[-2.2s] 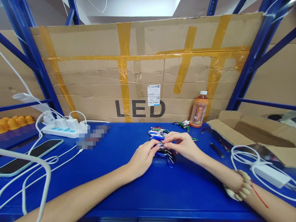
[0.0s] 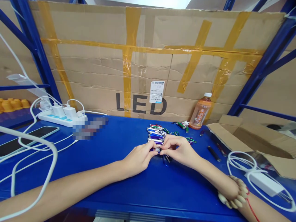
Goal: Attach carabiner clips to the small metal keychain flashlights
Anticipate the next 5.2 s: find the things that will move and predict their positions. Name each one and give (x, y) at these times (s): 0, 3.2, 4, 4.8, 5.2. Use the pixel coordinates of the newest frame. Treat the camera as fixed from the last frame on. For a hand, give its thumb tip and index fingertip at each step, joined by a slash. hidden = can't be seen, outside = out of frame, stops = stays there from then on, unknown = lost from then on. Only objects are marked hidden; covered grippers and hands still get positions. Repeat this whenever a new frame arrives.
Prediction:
small purple metal keychain flashlight: (157, 150) hidden (154, 137) (155, 142) (149, 135)
left hand: (155, 151)/(158, 153) (198, 163)/(205, 147) (154, 142)/(156, 130) (156, 143)/(158, 142) (150, 136)/(154, 132)
right hand: (158, 152)/(164, 154) (168, 132)/(164, 131) (161, 138)/(160, 136) (157, 144)/(157, 143) (150, 135)/(152, 136)

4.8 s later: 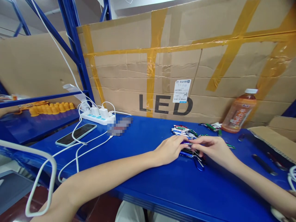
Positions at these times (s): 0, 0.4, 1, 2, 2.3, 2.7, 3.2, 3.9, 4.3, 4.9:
small purple metal keychain flashlight: (187, 144) (180, 135) (184, 138) (183, 139) (185, 141) (186, 145) (183, 143) (184, 138) (185, 142) (185, 139)
left hand: (187, 145)/(190, 143) (181, 137)/(184, 133) (184, 139)/(188, 137) (182, 139)/(189, 138) (184, 140)/(189, 143) (185, 144)/(187, 147) (184, 143)/(186, 145) (183, 140)/(184, 140) (185, 142)/(190, 142) (183, 140)/(188, 138)
right hand: (190, 145)/(188, 145) (182, 136)/(183, 137) (187, 138)/(185, 137) (185, 140)/(186, 140) (188, 142)/(189, 144) (190, 145)/(191, 149) (187, 142)/(195, 149) (188, 138)/(193, 144) (188, 141)/(196, 147) (190, 140)/(187, 138)

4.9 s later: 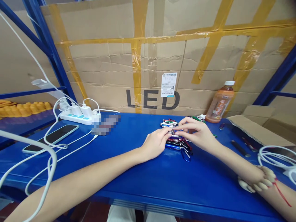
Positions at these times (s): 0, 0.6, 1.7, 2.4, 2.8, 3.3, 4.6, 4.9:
left hand: (170, 133)/(175, 131) (170, 140)/(172, 139) (170, 135)/(169, 136) (172, 134)/(172, 133) (170, 132)/(173, 130) (169, 132)/(173, 129) (168, 133)/(173, 131) (167, 129)/(170, 133)
right hand: (176, 132)/(173, 131) (174, 138)/(176, 142) (171, 134)/(175, 137) (174, 131)/(173, 135) (173, 130)/(171, 133) (173, 129)/(171, 133) (171, 130)/(173, 135) (173, 133)/(169, 129)

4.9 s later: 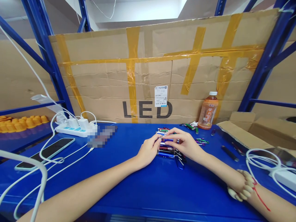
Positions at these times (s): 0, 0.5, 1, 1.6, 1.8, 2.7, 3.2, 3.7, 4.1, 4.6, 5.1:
small purple metal keychain flashlight: (162, 140) (166, 145) (166, 148) (163, 146) (163, 146) (164, 141) (165, 145) (165, 147) (163, 146) (163, 144) (164, 143)
left hand: (161, 138)/(164, 142) (165, 145)/(168, 149) (166, 148)/(167, 149) (165, 146)/(165, 149) (164, 146)/(164, 148) (163, 141)/(167, 139) (164, 145)/(167, 145) (165, 148)/(165, 149) (164, 147)/(165, 148) (165, 144)/(165, 146) (164, 143)/(166, 141)
right hand: (166, 141)/(162, 138) (168, 145)/(166, 144) (168, 149)/(169, 149) (163, 145)/(168, 149) (163, 144)/(168, 149) (166, 141)/(164, 139) (167, 147)/(171, 147) (167, 147)/(173, 150) (164, 149)/(172, 150) (164, 145)/(170, 148) (165, 144)/(171, 148)

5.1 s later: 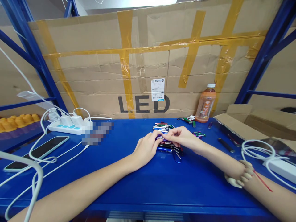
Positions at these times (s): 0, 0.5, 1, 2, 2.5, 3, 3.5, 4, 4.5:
small purple metal keychain flashlight: (160, 138) (160, 136) (161, 140) (160, 135) (160, 134) (163, 140) (163, 143) (161, 140) (161, 140)
left hand: (161, 138)/(163, 136) (160, 136)/(163, 135) (161, 142)/(161, 143) (160, 136)/(164, 132) (158, 135)/(162, 133) (162, 140)/(165, 141) (162, 144)/(162, 145) (161, 142)/(159, 146) (161, 140)/(160, 143)
right hand: (162, 138)/(167, 142) (162, 136)/(161, 133) (163, 142)/(167, 143) (160, 136)/(165, 138) (164, 136)/(161, 133) (165, 142)/(168, 143) (163, 145)/(171, 147) (160, 142)/(170, 145) (161, 140)/(166, 143)

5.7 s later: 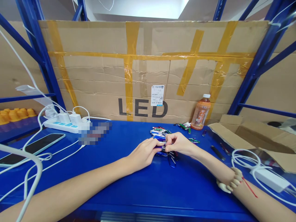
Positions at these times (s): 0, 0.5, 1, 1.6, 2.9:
small purple metal keychain flashlight: (161, 146) (157, 140) (159, 145) (161, 143) (156, 140)
left hand: (160, 149)/(164, 149) (156, 139)/(161, 141) (159, 145)/(158, 148) (159, 145)/(161, 144) (157, 142)/(158, 135)
right hand: (163, 150)/(170, 147) (161, 141)/(159, 138) (163, 144)/(163, 147) (162, 145)/(165, 146) (158, 136)/(166, 144)

